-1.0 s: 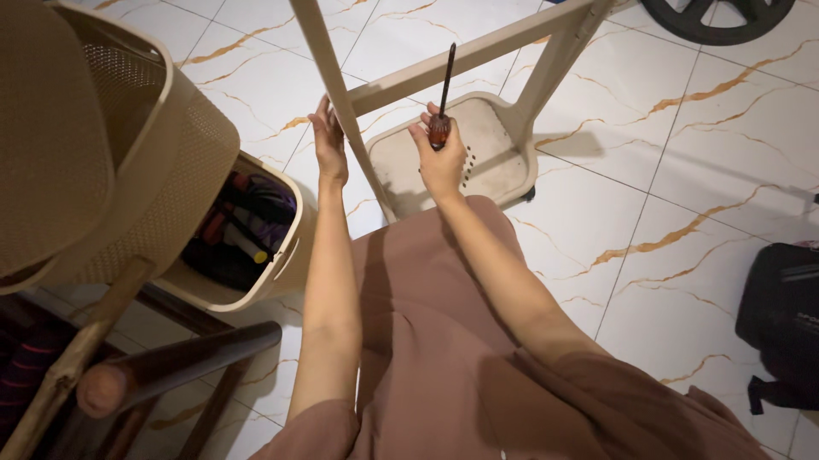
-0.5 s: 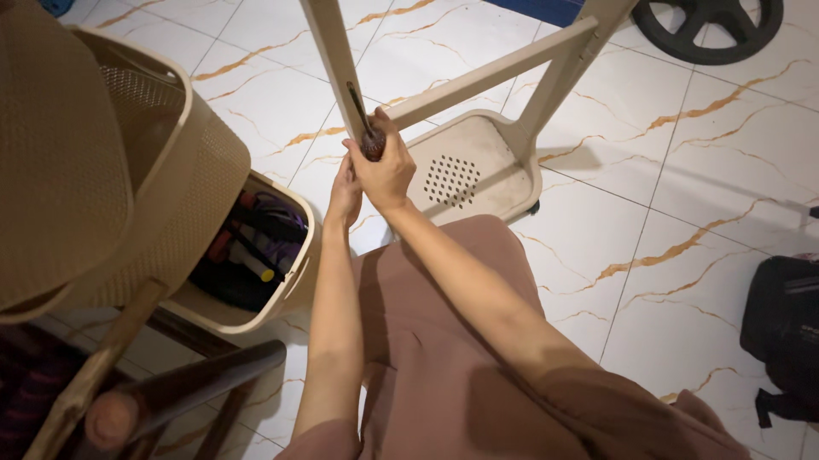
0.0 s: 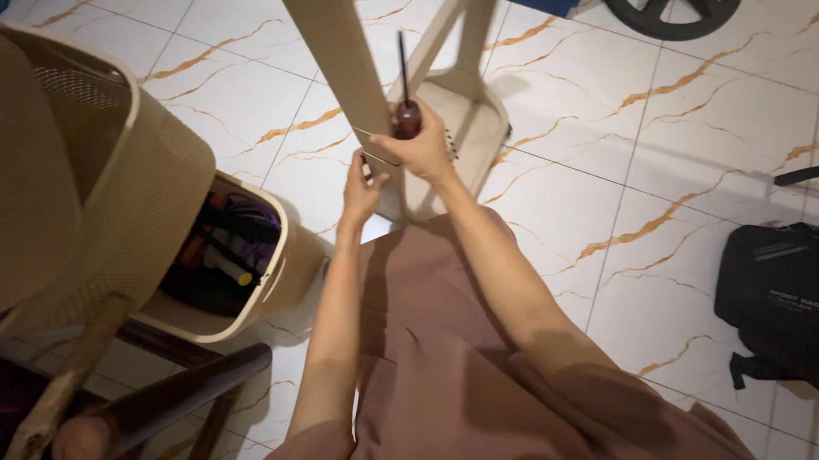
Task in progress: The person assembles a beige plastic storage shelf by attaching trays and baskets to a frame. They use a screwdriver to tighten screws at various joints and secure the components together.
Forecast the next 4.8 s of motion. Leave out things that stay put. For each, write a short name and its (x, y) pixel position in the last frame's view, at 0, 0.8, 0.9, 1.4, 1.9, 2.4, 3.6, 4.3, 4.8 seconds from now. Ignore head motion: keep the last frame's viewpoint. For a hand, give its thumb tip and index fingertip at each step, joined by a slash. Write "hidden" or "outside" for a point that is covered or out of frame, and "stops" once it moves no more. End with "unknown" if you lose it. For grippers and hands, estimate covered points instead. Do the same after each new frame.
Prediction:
screwdriver with dark red handle: (406, 107) (664, 142) (667, 166) (603, 200) (691, 210) (540, 184) (421, 149) (432, 162) (434, 150)
beige H-shaped frame with crossbar: (416, 57) (513, 81) (514, 73) (521, 78) (540, 126) (537, 116) (520, 124) (536, 128) (535, 127)
beige wheeled base tray with posts: (450, 143) (468, 170) (474, 168) (476, 160) (486, 191) (481, 179) stops
left hand: (388, 175)/(373, 147) (493, 162)/(499, 154) (456, 115)/(464, 105) outside (410, 74)/(393, 69) (397, 78)/(382, 58) (395, 47)/(395, 41) (410, 49)/(404, 38) (376, 55)/(400, 42)
right hand: (373, 137)/(391, 114) (616, 162)/(635, 147) (617, 165)/(637, 166) (567, 180)/(589, 192) (655, 184)/(671, 195) (522, 181)/(540, 175) (416, 159)/(429, 158) (425, 174)/(436, 170) (428, 159)/(438, 157)

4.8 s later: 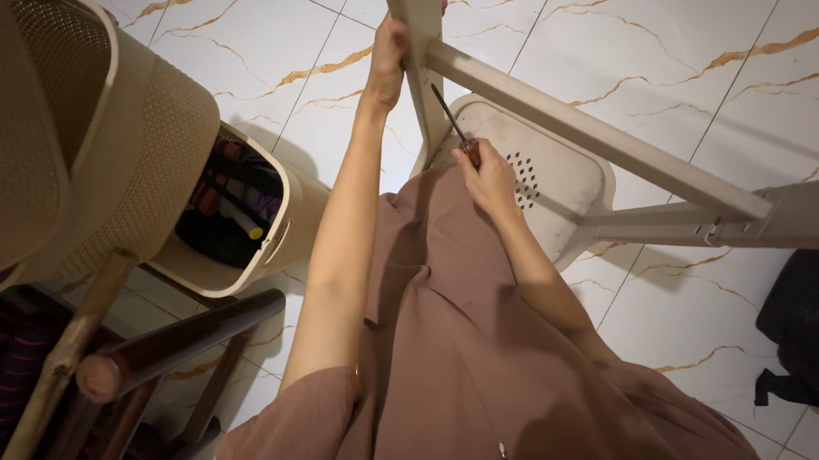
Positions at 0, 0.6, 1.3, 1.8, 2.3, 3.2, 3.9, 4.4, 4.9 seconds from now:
screwdriver with dark red handle: (465, 141) (458, 140) (456, 135) (462, 124) (472, 111) (473, 115) (589, 225) outside outside
beige H-shaped frame with crossbar: (595, 132) (587, 136) (590, 133) (595, 115) (591, 116) (604, 119) (600, 122) (610, 119) (556, 77)
left hand: (393, 32)/(430, 2) (386, 31)/(438, 3) outside outside outside outside outside outside/(446, 18) (301, 10)/(332, 3)
right hand: (456, 152)/(469, 148) (450, 149)/(464, 146) (448, 143)/(465, 145) (455, 136)/(471, 139) (462, 120)/(479, 127) (461, 124)/(478, 129) (586, 221)/(607, 224) (796, 196)/outside (801, 133)/outside

